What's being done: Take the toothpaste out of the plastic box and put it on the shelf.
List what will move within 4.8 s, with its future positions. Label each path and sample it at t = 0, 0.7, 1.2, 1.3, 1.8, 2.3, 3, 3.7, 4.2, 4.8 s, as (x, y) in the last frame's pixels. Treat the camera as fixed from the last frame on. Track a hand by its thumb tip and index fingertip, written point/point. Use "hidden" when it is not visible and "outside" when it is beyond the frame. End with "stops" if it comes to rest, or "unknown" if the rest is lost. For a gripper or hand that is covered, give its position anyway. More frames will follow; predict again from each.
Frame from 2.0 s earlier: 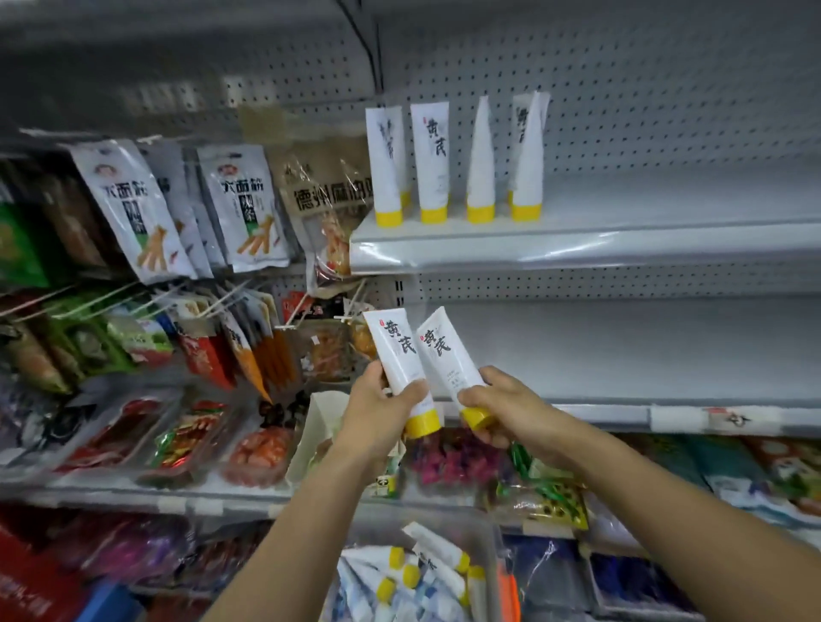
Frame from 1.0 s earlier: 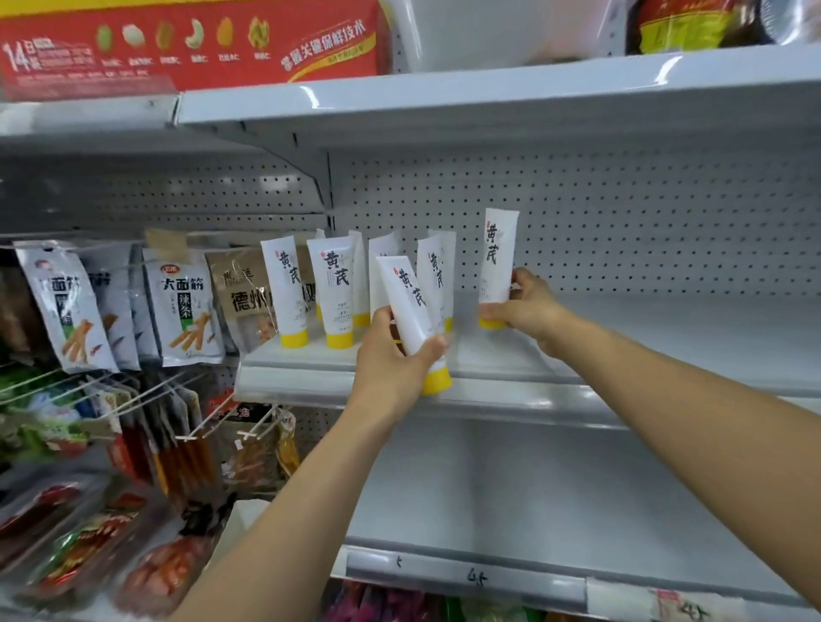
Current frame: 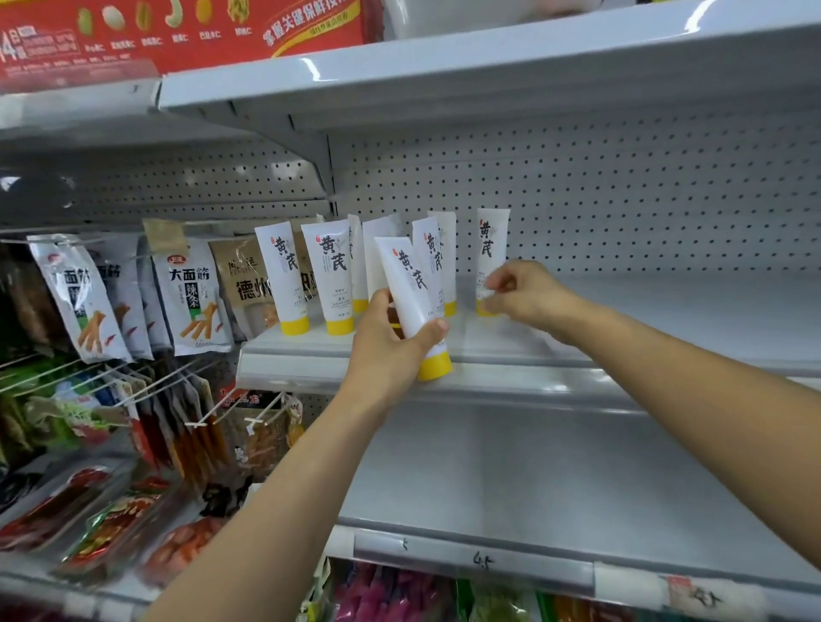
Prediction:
white toothpaste tube with yellow cap: (414, 305) (490, 278) stops
white toothpaste tube with yellow cap: outside outside outside outside outside outside outside outside (344, 611) (625, 357)
white toothpaste tube with yellow cap: hidden hidden hidden hidden hidden hidden outside outside (293, 604) (530, 432)
left hand: (445, 318)/(419, 296) (449, 317)/(436, 297) (438, 336)/(432, 320) (426, 359)/(423, 340) (316, 504)/(318, 478) outside outside outside (341, 586)/(338, 574) (542, 426)/(480, 376)
right hand: (479, 306)/(486, 286) (477, 326)/(486, 292) (477, 327)/(490, 296) (483, 323)/(506, 288) (353, 492)/(355, 466) outside outside outside outside/(353, 617) (611, 412)/(607, 377)

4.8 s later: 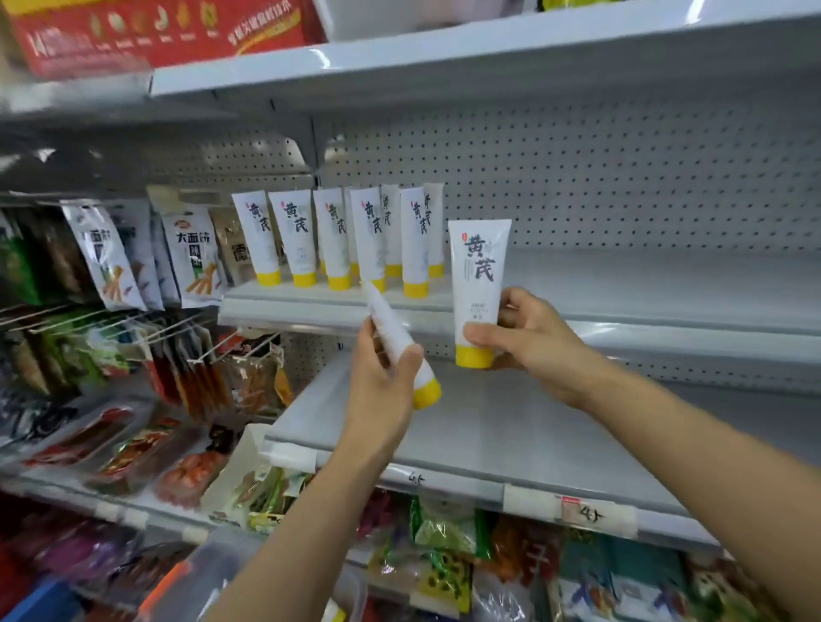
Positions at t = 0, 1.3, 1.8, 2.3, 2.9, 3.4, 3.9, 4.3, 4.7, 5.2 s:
white toothpaste tube with yellow cap: (477, 292) (476, 228) (483, 227) stops
white toothpaste tube with yellow cap: (400, 342) (411, 264) (432, 242) (469, 238) (464, 241) stops
left hand: (417, 342)/(383, 309) (444, 273)/(400, 247) (476, 256)/(425, 229) (418, 278)/(410, 269) (419, 284)/(414, 277) (376, 368)/(370, 364) (232, 578)/(226, 578) outside unknown
right hand: (466, 333)/(476, 312) (472, 259)/(492, 242) (439, 292)/(444, 280) (451, 274)/(461, 252) (448, 280)/(457, 261) (447, 360)/(440, 338) (289, 559)/(290, 554) outside outside outside

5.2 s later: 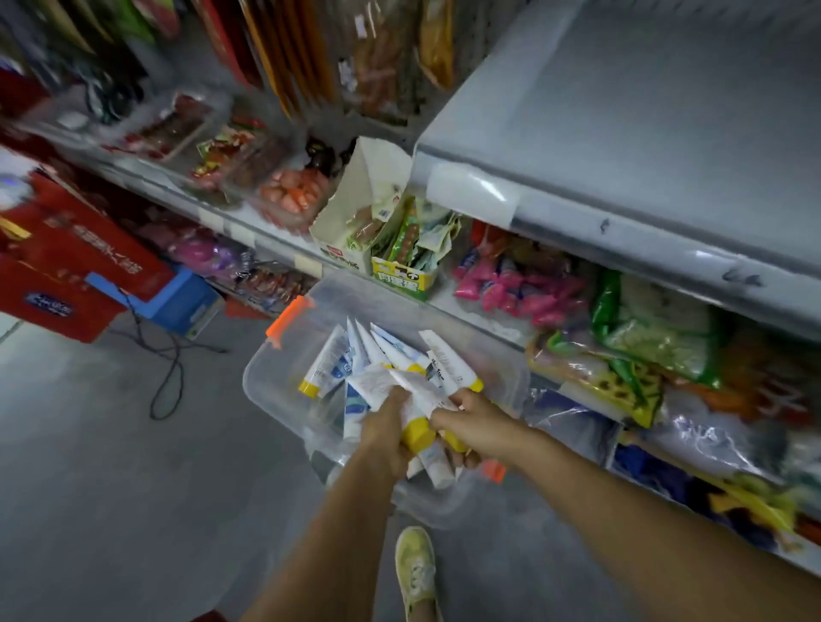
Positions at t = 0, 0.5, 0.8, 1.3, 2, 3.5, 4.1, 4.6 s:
white toothpaste tube with yellow cap: (430, 404) outside hidden hidden hidden hidden hidden hidden
white toothpaste tube with yellow cap: (391, 404) (796, 494) hidden hidden hidden hidden hidden hidden
left hand: (410, 388)/(419, 399) (795, 445)/(780, 448) unknown
right hand: (431, 425)/(437, 418) outside unknown

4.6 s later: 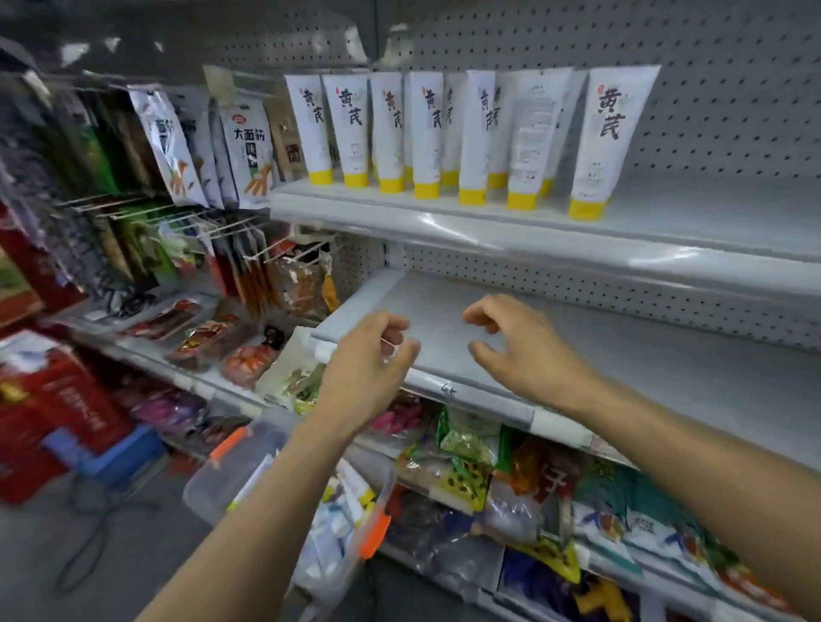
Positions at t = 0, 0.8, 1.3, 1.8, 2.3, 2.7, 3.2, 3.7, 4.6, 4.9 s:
white toothpaste tube with yellow cap: hidden (295, 461) (303, 479) (308, 478) (426, 473) (617, 417) (765, 125) (679, 144) (752, 98) (752, 98)
white toothpaste tube with yellow cap: hidden (278, 454) (289, 474) (292, 490) (386, 465) (538, 386) (602, 222) (604, 202) (647, 157) (719, 140)
left hand: (416, 336)/(409, 323) (295, 475)/(292, 475) (299, 475)/(280, 485) (300, 488)/(305, 491) (416, 471)/(410, 461) (588, 403)/(560, 376) (642, 243)/(598, 195) (639, 214)/(597, 170) (700, 187)/(638, 146) (630, 221)/(612, 195)
right hand: (469, 340)/(463, 315) (314, 485)/(315, 478) (302, 498)/(322, 488) (301, 510)/(324, 494) (421, 510)/(430, 474) (589, 458)/(584, 429) (711, 178)/(719, 147) (649, 182)/(668, 156) (642, 229)/(660, 205) (677, 205)/(676, 170)

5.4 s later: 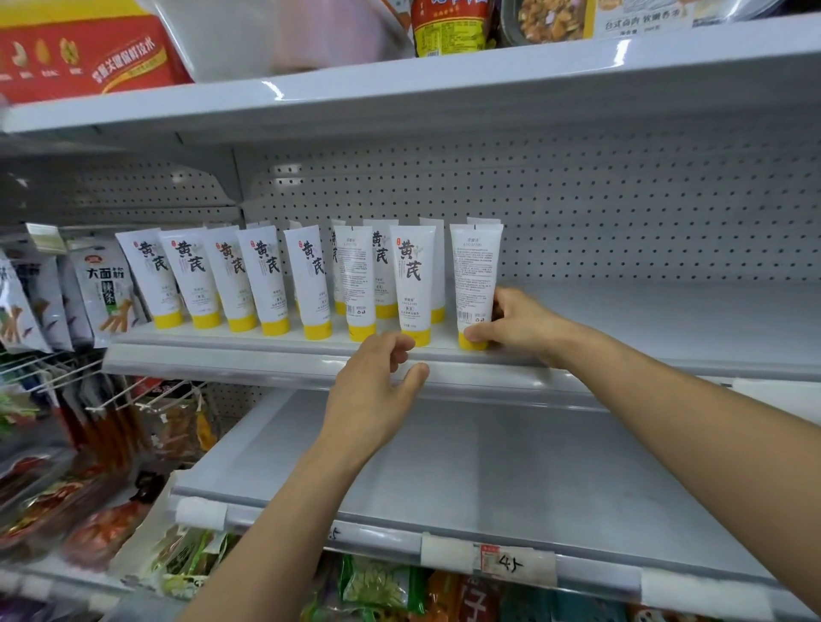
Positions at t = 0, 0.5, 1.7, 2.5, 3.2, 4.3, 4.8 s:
white toothpaste tube with yellow cap: (475, 285) (461, 275) stops
white toothpaste tube with yellow cap: outside outside outside outside outside (587, 440) (591, 270)
white toothpaste tube with yellow cap: outside outside outside outside outside (486, 426) (477, 324)
left hand: (422, 362)/(413, 341) (421, 393)/(404, 360) outside outside outside (524, 429)/(501, 425) (504, 345)/(477, 297)
right hand: (464, 336)/(462, 306) (500, 342)/(495, 311) outside outside outside (578, 435)/(564, 442) (559, 299)/(577, 276)

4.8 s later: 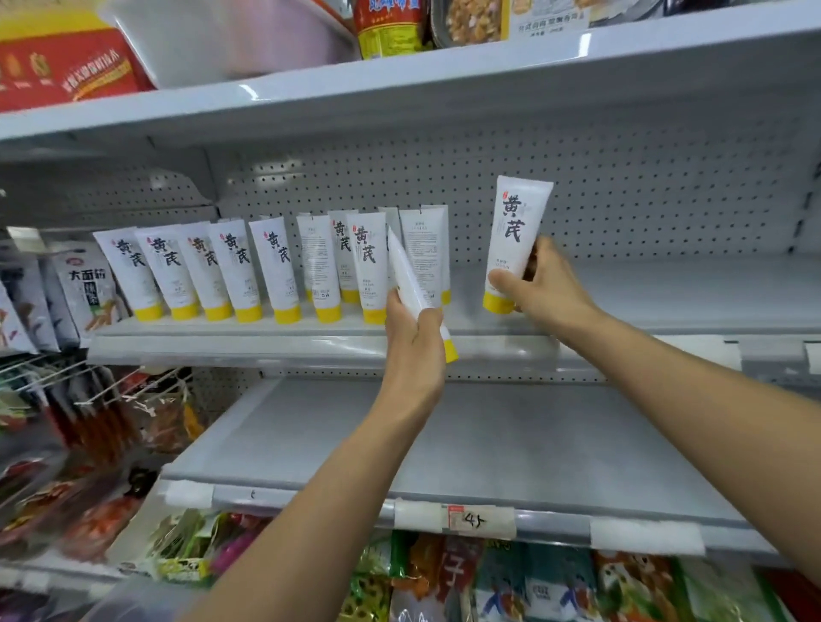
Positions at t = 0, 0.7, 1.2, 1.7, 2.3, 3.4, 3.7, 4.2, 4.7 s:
white toothpaste tube with yellow cap: (514, 244) (484, 252) (484, 245) hidden hidden hidden hidden hidden hidden
white toothpaste tube with yellow cap: (418, 295) (412, 284) (405, 278) (475, 257) (482, 261) hidden hidden hidden hidden
left hand: (437, 310)/(418, 271) (439, 295)/(395, 259) (457, 294)/(412, 284) (434, 314)/(425, 294) (438, 329)/(436, 319) outside outside outside outside
right hand: (493, 272)/(511, 251) (475, 277)/(492, 257) (437, 347)/(433, 316) (459, 305)/(465, 281) (467, 307)/(474, 287) (248, 602)/(247, 586) outside outside outside

